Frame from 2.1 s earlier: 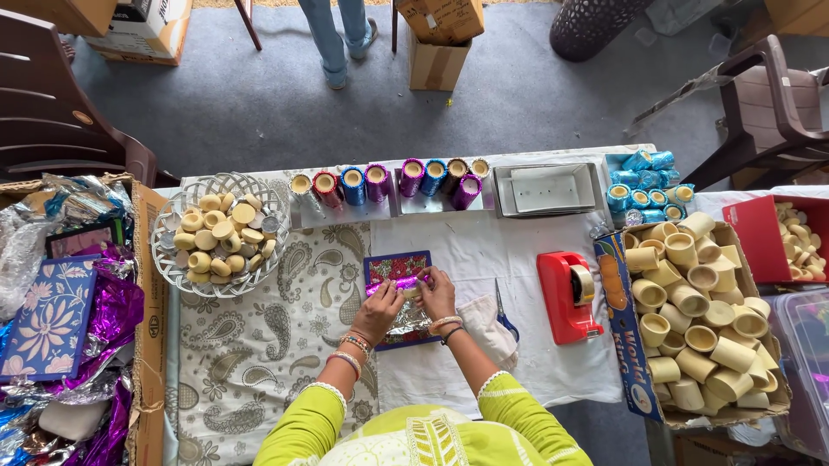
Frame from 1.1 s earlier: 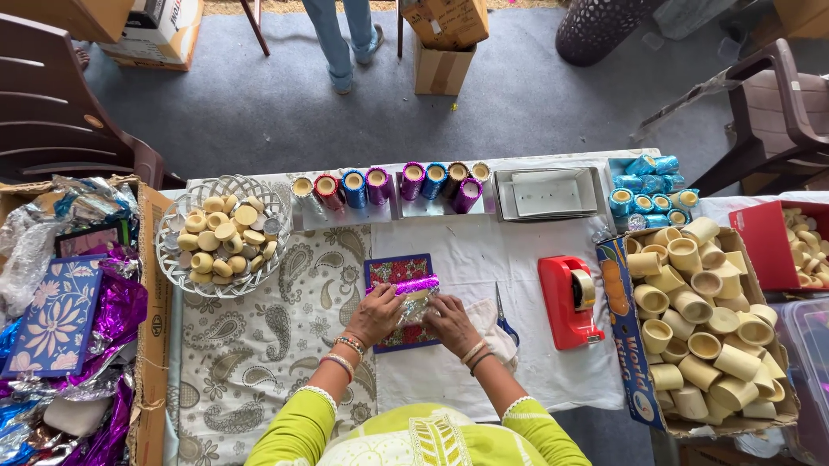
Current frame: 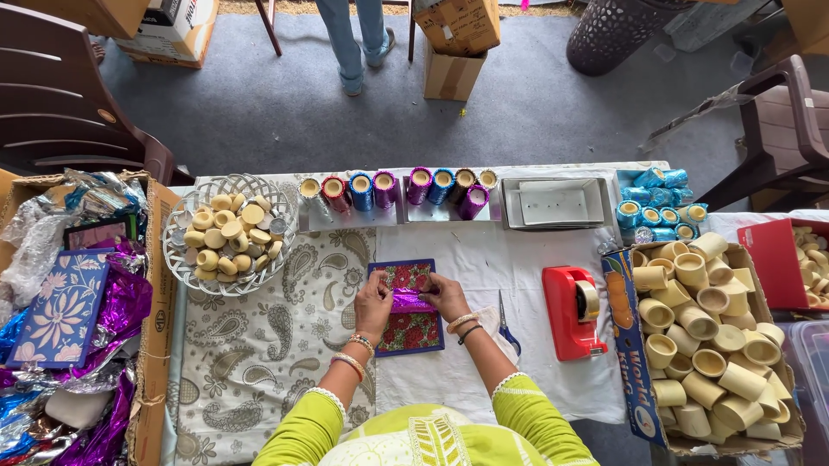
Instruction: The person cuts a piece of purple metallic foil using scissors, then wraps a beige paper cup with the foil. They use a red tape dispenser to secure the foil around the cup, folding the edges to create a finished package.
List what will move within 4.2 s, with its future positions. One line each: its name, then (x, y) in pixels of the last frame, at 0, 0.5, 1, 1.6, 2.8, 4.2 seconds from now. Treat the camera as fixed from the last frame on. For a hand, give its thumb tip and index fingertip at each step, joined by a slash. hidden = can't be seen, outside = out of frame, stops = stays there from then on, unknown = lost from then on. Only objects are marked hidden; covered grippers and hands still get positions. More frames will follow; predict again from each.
left hand: (388, 292)/(386, 277) (388, 299)/(381, 287) (374, 294)/(372, 287) (388, 312)/(396, 291) (386, 300)/(403, 281) (384, 299)/(403, 278)
right hand: (420, 296)/(427, 287) (420, 302)/(421, 292) (423, 303)/(415, 296) (422, 300)/(416, 293) (614, 352)/(619, 347) (602, 330)/(598, 330)

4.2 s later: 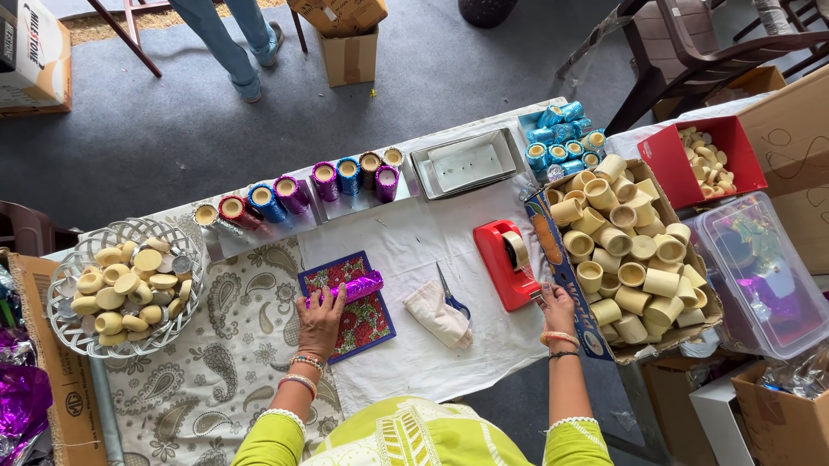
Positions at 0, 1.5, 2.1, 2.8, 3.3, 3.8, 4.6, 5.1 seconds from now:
left hand: (327, 307)/(342, 282) (328, 306)/(342, 282) (334, 310)/(341, 286) (338, 309)/(343, 286) (335, 310)/(347, 285) (349, 313)/(339, 284) (347, 306)/(343, 282) (353, 291)/(346, 279)
right hand: (545, 282)/(541, 282) (525, 320)/(535, 315) (371, 288)/(377, 271) (354, 283)/(358, 269) (361, 275)/(363, 271) (392, 290)/(390, 282) (368, 304)/(359, 279) (362, 294)/(362, 275)

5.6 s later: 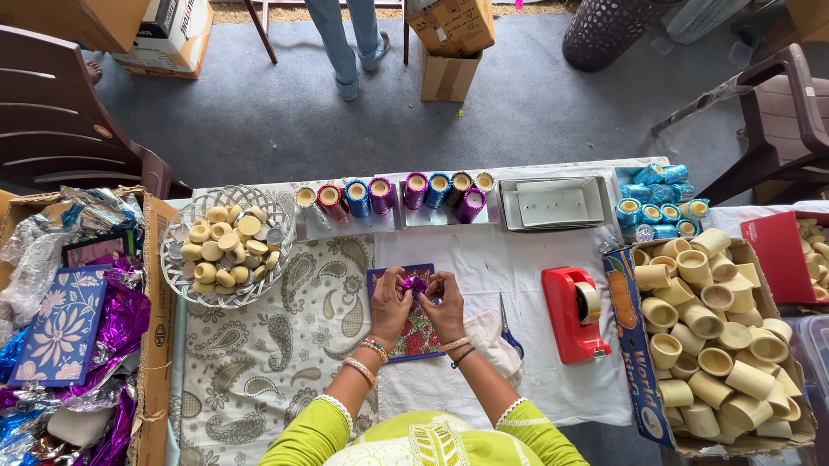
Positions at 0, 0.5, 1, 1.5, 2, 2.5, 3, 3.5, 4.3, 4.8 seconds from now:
left hand: (410, 292)/(404, 272) (406, 293)/(401, 277) (411, 294)/(401, 273) (414, 294)/(408, 273) (411, 291)/(406, 270) (411, 292)/(410, 285) (412, 295)/(408, 283) (411, 293)/(408, 279) (408, 300)/(405, 283) (405, 308)/(411, 291)
right hand: (419, 294)/(428, 276) (419, 296)/(420, 280) (418, 289)/(423, 269) (421, 287)/(424, 271) (418, 288)/(420, 278) (421, 289)/(419, 278) (419, 292)/(420, 284) (416, 292)/(415, 282) (418, 309)/(412, 288) (440, 296)/(427, 280)

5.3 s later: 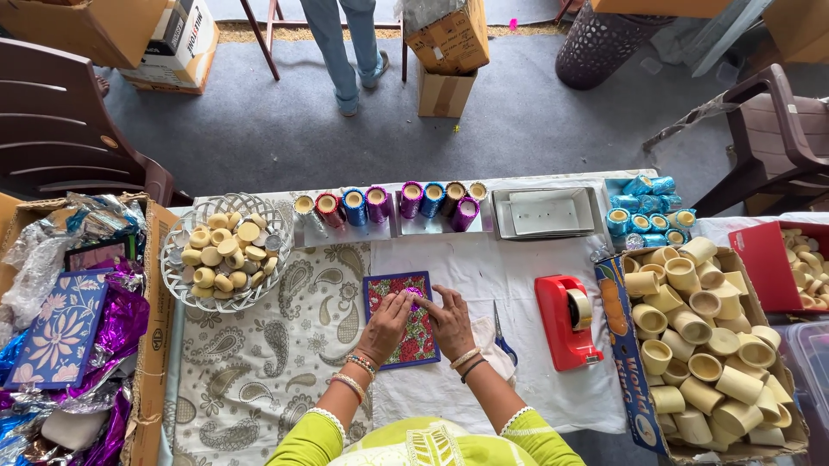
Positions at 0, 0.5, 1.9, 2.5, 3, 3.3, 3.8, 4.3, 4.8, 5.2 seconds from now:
right hand: (430, 314)/(415, 295) (502, 317)/(500, 303) (597, 348)/(601, 344) (582, 361)/(582, 357) (482, 337)/(484, 335) (423, 295)/(425, 295) (407, 289)/(411, 287) (411, 291)/(420, 279) (410, 294)/(419, 283) (417, 291)/(425, 283)

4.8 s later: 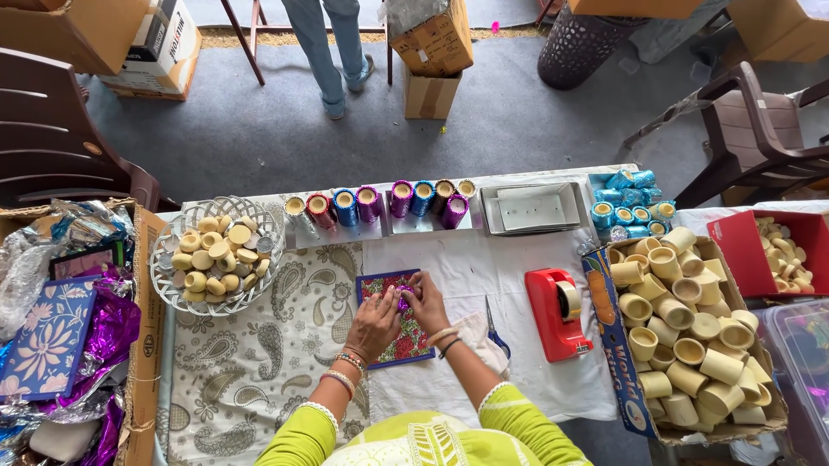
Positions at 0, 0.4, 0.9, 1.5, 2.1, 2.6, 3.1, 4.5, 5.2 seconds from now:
left hand: (397, 314)/(397, 290) (399, 311)/(398, 287) (389, 293)/(382, 278) (394, 319)/(394, 287) (395, 320)/(395, 287) (396, 307)/(398, 283) (392, 305)/(395, 281) (388, 308)/(392, 299) (392, 298)/(394, 295)
right hand: (404, 293)/(413, 282) (411, 290)/(418, 282) (431, 307)/(435, 293) (408, 318)/(399, 295) (407, 310)/(401, 299) (401, 304)/(400, 293) (412, 318)/(408, 305) (406, 312)/(397, 303) (404, 314)/(399, 306)

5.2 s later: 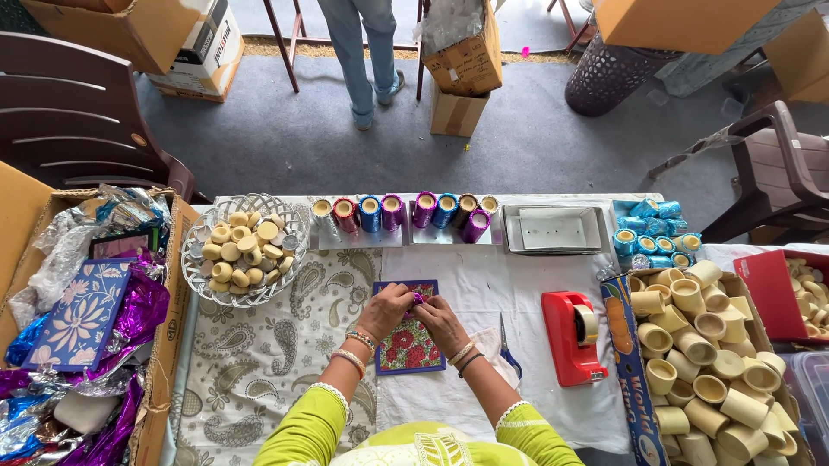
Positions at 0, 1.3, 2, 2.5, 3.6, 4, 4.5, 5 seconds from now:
left hand: (408, 302)/(410, 299) (407, 298)/(403, 291) (408, 318)/(406, 305) (389, 316)/(405, 305) (391, 318)/(405, 309) stops
right hand: (419, 319)/(414, 311) (424, 300)/(425, 295) (415, 315)/(413, 308) (416, 319)/(412, 307) (407, 293)/(405, 288) (405, 307)/(398, 292) (412, 298)/(412, 294) (407, 296)/(406, 292)

